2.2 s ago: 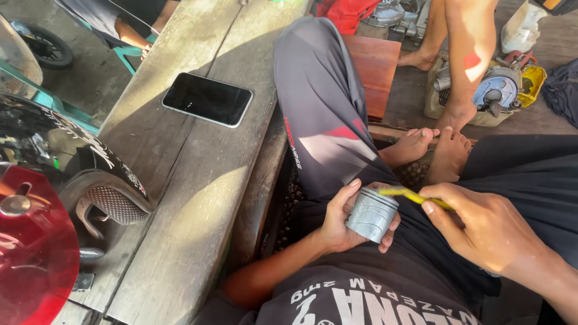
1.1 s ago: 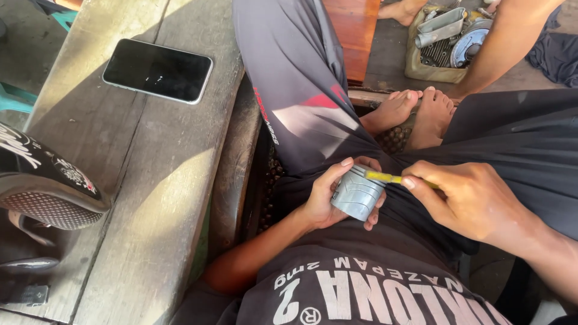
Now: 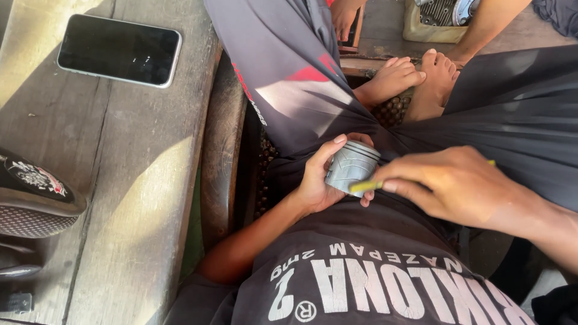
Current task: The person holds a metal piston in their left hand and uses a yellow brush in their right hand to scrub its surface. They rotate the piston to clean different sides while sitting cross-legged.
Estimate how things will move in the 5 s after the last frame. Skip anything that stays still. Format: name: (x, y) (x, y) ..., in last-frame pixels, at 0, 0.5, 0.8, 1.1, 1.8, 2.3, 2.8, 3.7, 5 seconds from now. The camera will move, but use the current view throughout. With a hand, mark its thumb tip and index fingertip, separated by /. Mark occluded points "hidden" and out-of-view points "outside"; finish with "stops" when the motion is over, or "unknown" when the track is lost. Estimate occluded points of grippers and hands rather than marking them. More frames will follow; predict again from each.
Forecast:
thin yellow brush: (411, 177) (409, 172) (413, 161) (412, 167) (412, 175) (413, 174) (417, 165) (419, 160) (413, 176)
right hand: (387, 189)/(375, 180) (387, 184)/(367, 172) (395, 172)/(373, 163) (396, 176)/(372, 167) (392, 186)/(371, 176) (388, 185)/(372, 173) (395, 171)/(381, 162) (396, 164)/(385, 154) (389, 188)/(370, 179)

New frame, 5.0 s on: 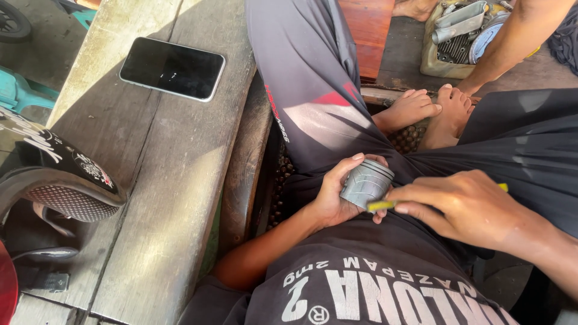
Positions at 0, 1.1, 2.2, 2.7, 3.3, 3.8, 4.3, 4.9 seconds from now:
thin yellow brush: (426, 199) (432, 184) (431, 189) (425, 201) (427, 197) (437, 182) (433, 183) (438, 182)
right hand: (403, 208)/(385, 199) (409, 191)/(394, 181) (403, 197)/(393, 189) (403, 210)/(387, 203) (404, 205)/(388, 197) (412, 188)/(395, 180) (410, 189)/(394, 180) (409, 186)/(399, 174)

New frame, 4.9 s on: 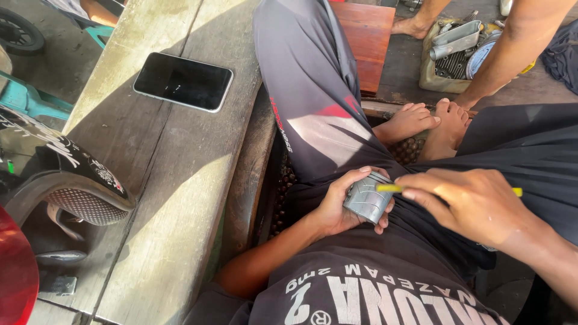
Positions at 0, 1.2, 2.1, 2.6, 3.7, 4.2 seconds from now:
thin yellow brush: (436, 190) (436, 189) (434, 190) (431, 196) stops
right hand: (409, 195)/(399, 183) (411, 192)/(401, 181) (410, 193)/(399, 183) (406, 203)/(390, 192) (405, 208)/(391, 199) (404, 208)/(391, 199)

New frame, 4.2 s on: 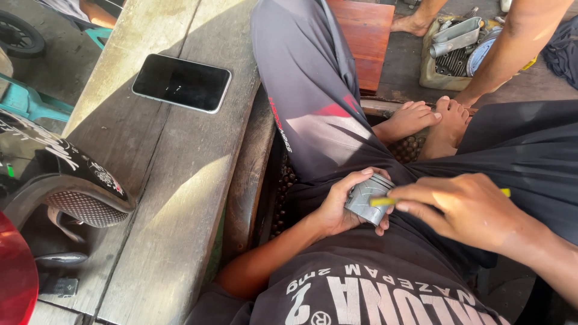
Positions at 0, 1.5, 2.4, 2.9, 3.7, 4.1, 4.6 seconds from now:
thin yellow brush: (429, 199) (417, 202) (418, 204) (423, 190) (418, 209) (421, 189) (425, 203)
right hand: (403, 207)/(390, 198) (405, 208)/(393, 192) (405, 211)/(395, 199) (412, 191)/(403, 185) (401, 215)/(389, 203) (408, 190)/(399, 180) (404, 211)/(391, 200)

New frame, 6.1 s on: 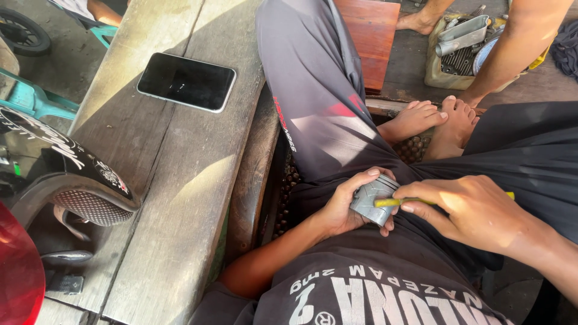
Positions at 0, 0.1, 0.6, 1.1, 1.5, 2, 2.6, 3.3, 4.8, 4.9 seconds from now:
thin yellow brush: (430, 202) (429, 204) (431, 204) (435, 192) (430, 207) (434, 194) (434, 197) (429, 210) stops
right hand: (408, 207)/(397, 200) (407, 210)/(393, 204) (406, 211)/(393, 204) (413, 196)/(403, 182) (404, 215)/(392, 209) (411, 200)/(400, 189) (411, 201)/(398, 192) (405, 216)/(390, 209) (405, 212)/(395, 205) (406, 213)/(396, 206)

